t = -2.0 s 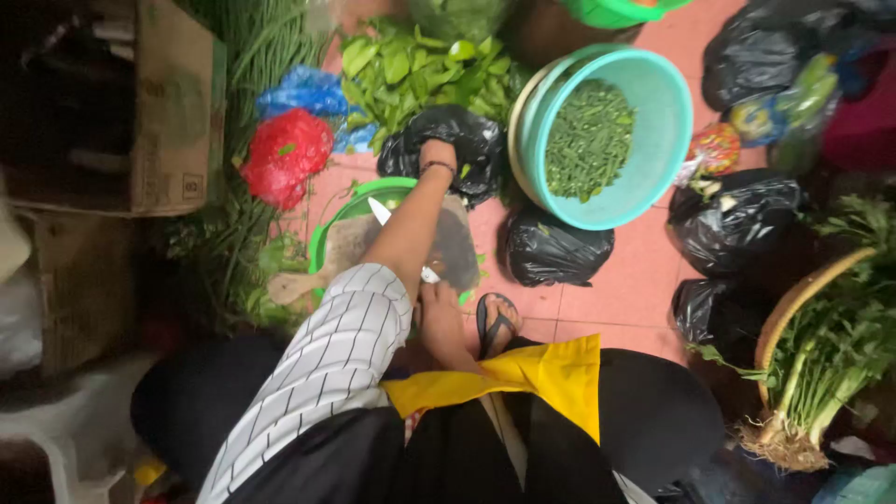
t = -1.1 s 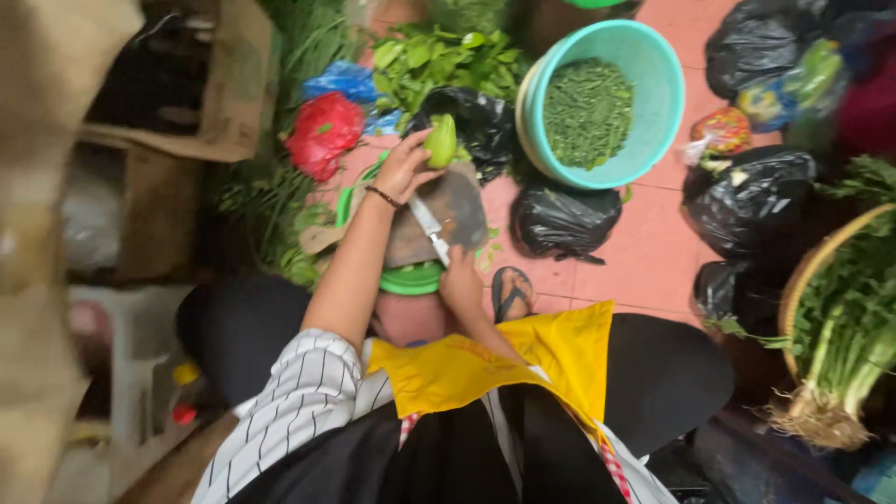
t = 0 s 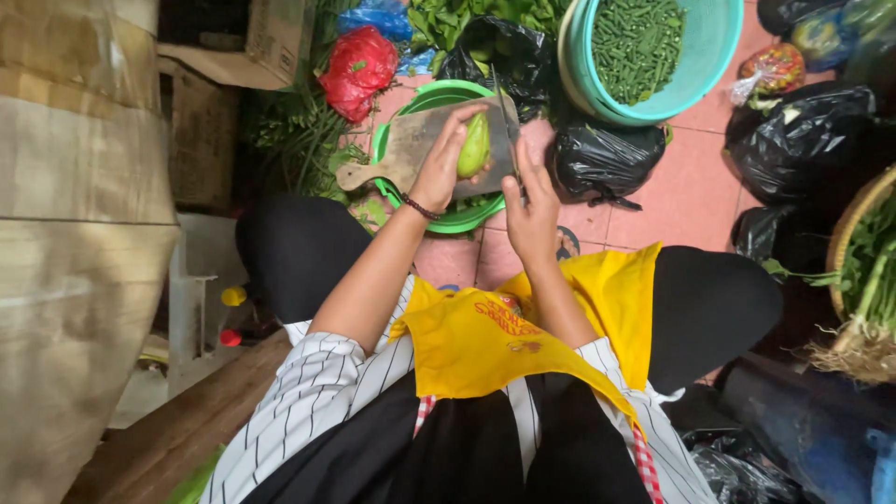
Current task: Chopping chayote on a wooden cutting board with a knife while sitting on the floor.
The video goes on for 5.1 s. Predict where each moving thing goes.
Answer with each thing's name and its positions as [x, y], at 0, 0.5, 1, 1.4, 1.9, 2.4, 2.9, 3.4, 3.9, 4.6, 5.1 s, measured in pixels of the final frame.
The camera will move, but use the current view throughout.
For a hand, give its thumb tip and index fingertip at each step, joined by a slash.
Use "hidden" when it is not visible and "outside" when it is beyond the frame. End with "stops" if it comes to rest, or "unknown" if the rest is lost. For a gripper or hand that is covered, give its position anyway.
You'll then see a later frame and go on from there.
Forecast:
kitchen knife with white handle: [510, 129] [460, 141] [470, 136] [542, 143] [461, 147] [486, 150] [525, 146] [515, 139] [514, 136] [531, 171] [540, 171]
green chayote: [473, 146] [474, 142] [483, 146] [492, 182] [475, 145] [475, 167] [493, 183] [493, 184] [494, 177] [496, 196] [479, 154]
left hand: [462, 127]/[482, 112] [463, 131]/[483, 123] [475, 133]/[494, 125] [492, 161]/[507, 164] [462, 128]/[474, 132] [470, 140]/[484, 144] [481, 154]/[491, 160] [485, 153]/[495, 161] [499, 157]/[505, 161] [504, 189]/[507, 185] [473, 127]/[498, 142]
right hand: [512, 175]/[527, 144] [472, 187]/[478, 154] [473, 186]/[488, 154] [522, 184]/[540, 159] [468, 195]/[480, 163] [495, 192]/[511, 163] [508, 192]/[525, 164] [505, 189]/[522, 160] [512, 190]/[531, 160] [522, 195]/[536, 171] [526, 222]/[540, 185]

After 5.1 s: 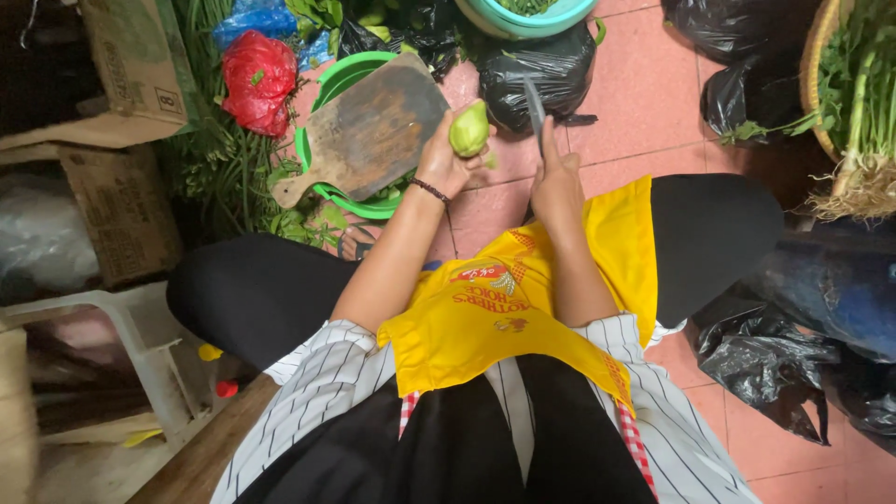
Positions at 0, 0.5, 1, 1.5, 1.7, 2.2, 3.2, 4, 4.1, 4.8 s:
kitchen knife with white handle: [536, 115] [462, 132] [473, 134] [495, 119] [473, 142] [480, 128] [496, 119] [423, 130] [405, 143] [400, 161]
green chayote: [469, 130] [466, 124] [465, 139] [483, 148] [478, 139] [479, 140] [401, 129] [378, 138] [381, 140] [395, 150]
left hand: [450, 108]/[481, 109] [447, 113]/[462, 113] [453, 119]/[473, 121] [477, 137]/[486, 122] [468, 136]/[475, 117] [483, 136]/[481, 113] [414, 137]/[395, 111] [377, 137]/[361, 124] [378, 139]/[362, 127] [393, 150]/[379, 142]
right hand: [546, 171]/[543, 128] [484, 171]/[485, 132] [502, 175]/[504, 136] [517, 166]/[522, 128] [497, 181]/[496, 145] [507, 173]/[505, 137] [504, 161]/[510, 129] [441, 165]/[443, 143] [427, 178]/[437, 169] [423, 189]/[436, 184]

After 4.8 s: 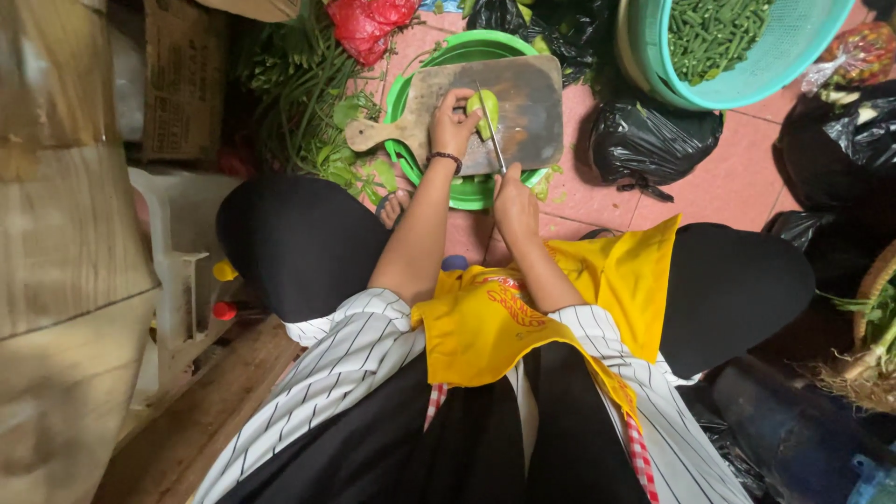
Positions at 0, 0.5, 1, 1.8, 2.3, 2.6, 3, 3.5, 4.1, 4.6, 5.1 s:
kitchen knife with white handle: [493, 134] [496, 140] [503, 141] [527, 106] [511, 94] [518, 103] [512, 106] [508, 107] [525, 91] [524, 96] [514, 95]
green chayote: [483, 113] [490, 119] [493, 112] [496, 82] [493, 63] [485, 69] [488, 72] [488, 72] [490, 76] [493, 66] [489, 66]
left hand: [482, 112]/[473, 95] [488, 121]/[479, 101] [496, 120]/[492, 89] [498, 98]/[489, 68] [491, 82]/[488, 55] [476, 74]/[478, 54] [480, 72]/[470, 63] [477, 72]/[469, 66] [468, 84]/[486, 53] [490, 87]/[485, 52] [489, 82]/[483, 54]
right hand: [497, 176]/[511, 178] [501, 178]/[515, 176] [504, 166]/[513, 169] [531, 141]/[543, 146] [521, 137]/[533, 136] [527, 142]/[538, 143] [530, 138]/[547, 135] [529, 141]/[541, 137] [536, 138]/[553, 136] [535, 137]/[551, 135] [526, 135]/[542, 132]

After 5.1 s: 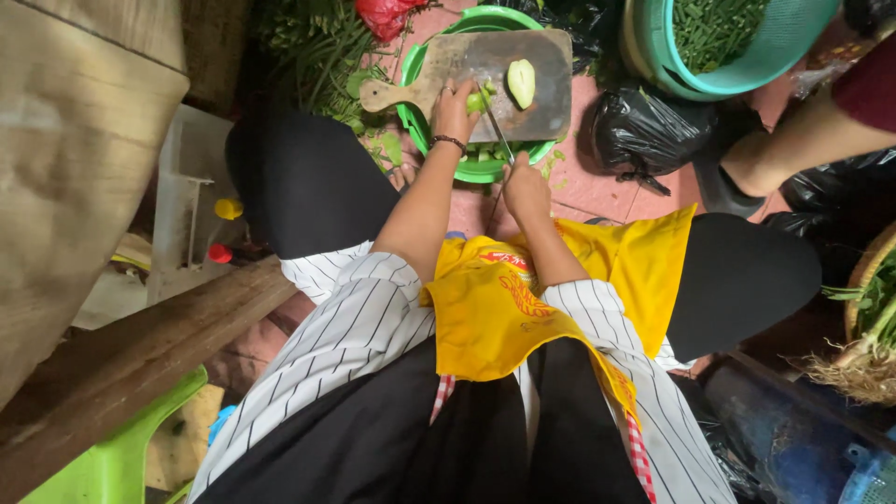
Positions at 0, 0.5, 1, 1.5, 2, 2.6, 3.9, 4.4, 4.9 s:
kitchen knife with white handle: [497, 129] [495, 122] [488, 127] [481, 127] [488, 142] [503, 104] [498, 163] [509, 120] [482, 84]
wooden cutting board with handle: [490, 87] [490, 87] [490, 87] [490, 87] [468, 75] [464, 82] [451, 79] [438, 78] [425, 77]
green chayote: [477, 101] [475, 98] [475, 95] [473, 97] [468, 124] [462, 95] hidden hidden hidden
left hand: [475, 116]/[474, 89] [473, 113]/[467, 90] [469, 113]/[464, 94] [464, 110]/[457, 96] [442, 103]/[446, 87] [438, 55]/[429, 33] [419, 44]/[408, 34] unknown
right hand: [504, 166]/[519, 165] [505, 160]/[517, 158] [501, 163]/[513, 161] [492, 163]/[507, 162] [498, 167]/[511, 166] [506, 137]/[521, 139] [536, 158]/[536, 154] [545, 163]/[551, 153] [508, 127]/[521, 113]

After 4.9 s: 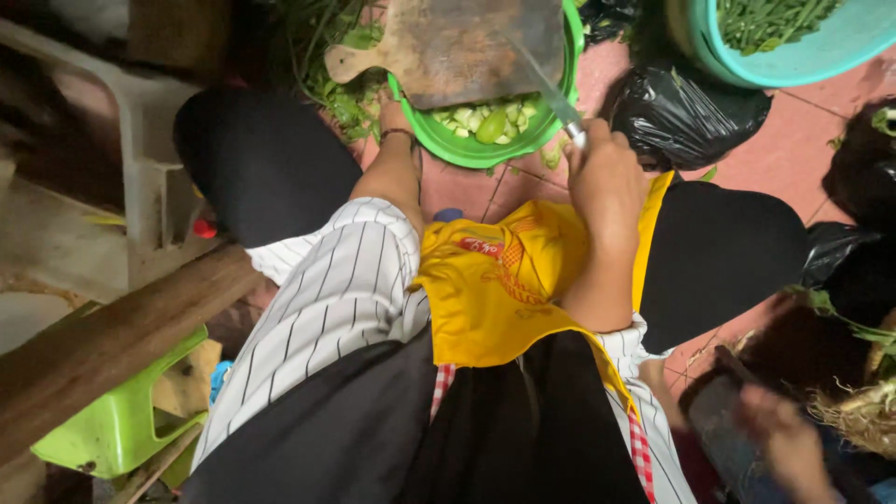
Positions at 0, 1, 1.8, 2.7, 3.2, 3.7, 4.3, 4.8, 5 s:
kitchen knife with white handle: [547, 87] [531, 76] [557, 83] [564, 113] [560, 118] [551, 123] [535, 123] [536, 119] [550, 119]
wooden cutting board with handle: [469, 45] [469, 45] [500, 91] [551, 159] stops
green chayote half: [491, 126] [482, 117] [485, 52] [551, 131] [562, 124] [532, 135] [530, 121] [524, 127] [520, 131]
left hand: [366, 1]/outside [487, 112]/[481, 101] [484, 34]/[476, 3] [528, 97]/[539, 73] [539, 97]/[548, 71] [518, 101]/[531, 78] [520, 84]/[510, 69] [509, 86]/[509, 66] [498, 85]/[528, 69]
right hand: [573, 144]/[591, 127] [554, 128]/[572, 114] [534, 113]/[526, 125] [562, 152]/[579, 155] [559, 165]/[572, 164] [550, 167]/[560, 165] [543, 169]/[552, 167] [537, 167]/[554, 163] [548, 167]/[565, 166]

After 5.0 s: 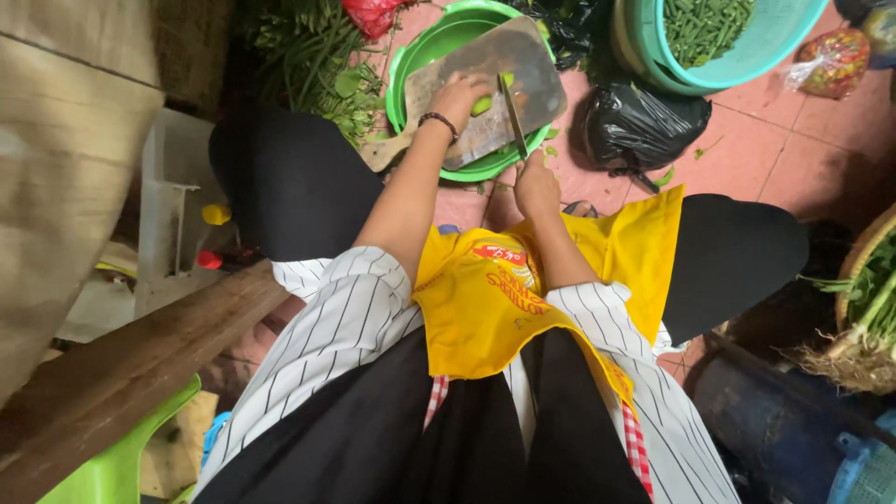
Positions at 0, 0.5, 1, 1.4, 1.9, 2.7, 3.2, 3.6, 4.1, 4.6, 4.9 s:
kitchen knife with white handle: [512, 118] [506, 124] [507, 127] [499, 129] [490, 133] [538, 151] [573, 128] [692, 78] [671, 87] [636, 102] [643, 95]
green chayote half: [480, 104] [490, 101] [491, 102] [488, 109] [483, 103] [488, 143] hidden hidden hidden hidden hidden
left hand: [466, 102]/[489, 84] [496, 119]/[488, 88] [488, 118]/[487, 94] [481, 114]/[479, 99] [478, 117]/[473, 98] [483, 156]/[498, 112] [474, 136]/[485, 105] [473, 118]/[474, 112] outside outside outside
right hand: [516, 158]/[532, 158] [516, 165]/[529, 164] [514, 164]/[526, 159] [509, 165]/[522, 165] [502, 164]/[513, 161] [551, 157]/[552, 153] [580, 152]/[589, 145] [682, 127]/[695, 122] [669, 127]/[683, 124] [647, 144]/[662, 139] [651, 142]/[668, 133]

